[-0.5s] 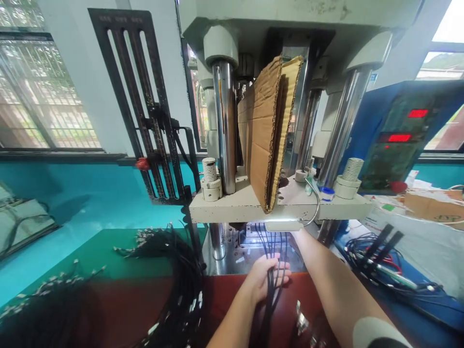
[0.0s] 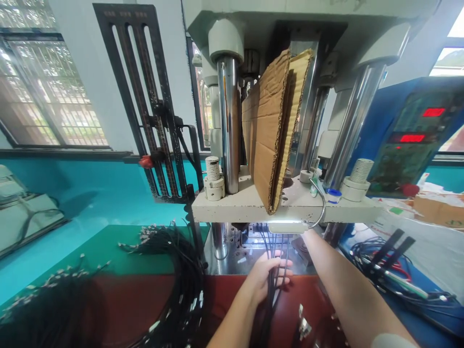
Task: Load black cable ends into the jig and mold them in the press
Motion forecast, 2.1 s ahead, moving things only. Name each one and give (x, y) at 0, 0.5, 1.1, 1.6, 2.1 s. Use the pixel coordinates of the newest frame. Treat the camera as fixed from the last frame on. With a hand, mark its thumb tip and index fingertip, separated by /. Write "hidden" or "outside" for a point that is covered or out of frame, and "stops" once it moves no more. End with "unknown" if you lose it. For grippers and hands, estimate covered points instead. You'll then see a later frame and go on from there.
metal jig bar: hidden (275, 231) (310, 250) (375, 302) (393, 321)
small bunch of black cables: (274, 285) (302, 301) outside outside outside
translucent plastic runner strip: hidden hidden (312, 256) (381, 315) (390, 328)
left hand: (282, 259)/(280, 253) (297, 264)/(306, 263) (366, 319)/(377, 343) outside outside

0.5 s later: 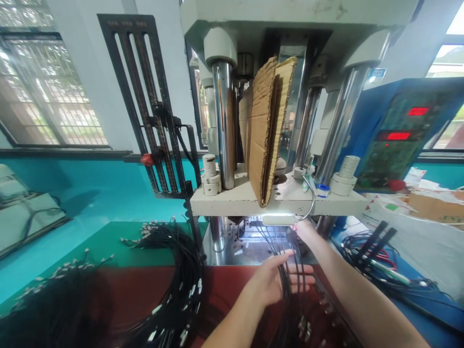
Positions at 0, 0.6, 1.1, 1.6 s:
metal jig bar: (270, 225) (301, 242) (358, 287) (375, 304)
small bunch of black cables: (290, 285) (335, 325) outside outside
translucent plastic runner strip: hidden (303, 247) (363, 298) (372, 310)
left hand: (288, 254)/(297, 254) (347, 299)/(355, 319) outside outside
right hand: (290, 205)/(287, 210) (347, 241)/(342, 248) (428, 293)/(415, 299) (444, 331)/(428, 329)

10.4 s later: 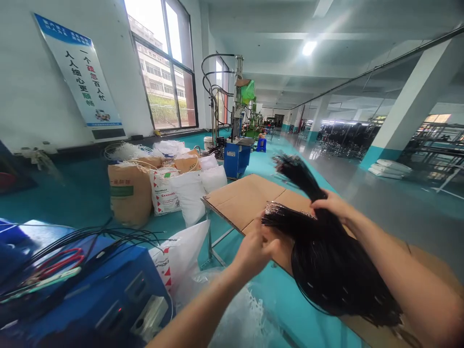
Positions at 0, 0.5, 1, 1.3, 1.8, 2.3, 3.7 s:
large bundle of black cables: (328, 256) (303, 249) (286, 244) hidden hidden hidden hidden
left hand: (276, 242)/(266, 215) (204, 329)/(216, 305) outside unknown

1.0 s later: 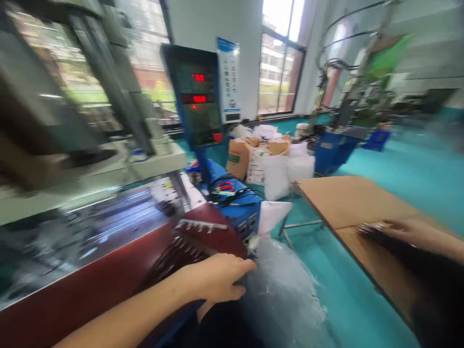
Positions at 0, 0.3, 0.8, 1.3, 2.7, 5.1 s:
metal jig bar: (197, 246) (197, 246) (184, 235) (176, 237) (184, 238) hidden
small bunch of black cables: (149, 282) (149, 282) (149, 282) outside outside (59, 267)
left hand: (240, 292)/(255, 274) outside/(131, 330) outside/(93, 311) (178, 265)/(181, 260) (143, 285)/(145, 258) (102, 224)/(115, 212)
right hand: (379, 231)/(379, 228) (238, 251)/(232, 251) (209, 250)/(203, 246) (195, 253)/(193, 248) (199, 255)/(191, 248) (144, 203)/(143, 206)

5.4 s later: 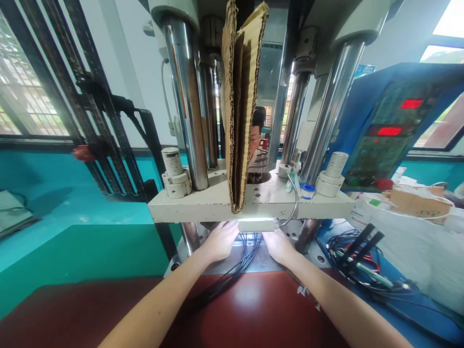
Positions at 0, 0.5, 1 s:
small bunch of black cables: (218, 285) (227, 277) (230, 277)
left hand: (232, 239)/(244, 231) (260, 239)/(261, 227) (259, 231)/(260, 225)

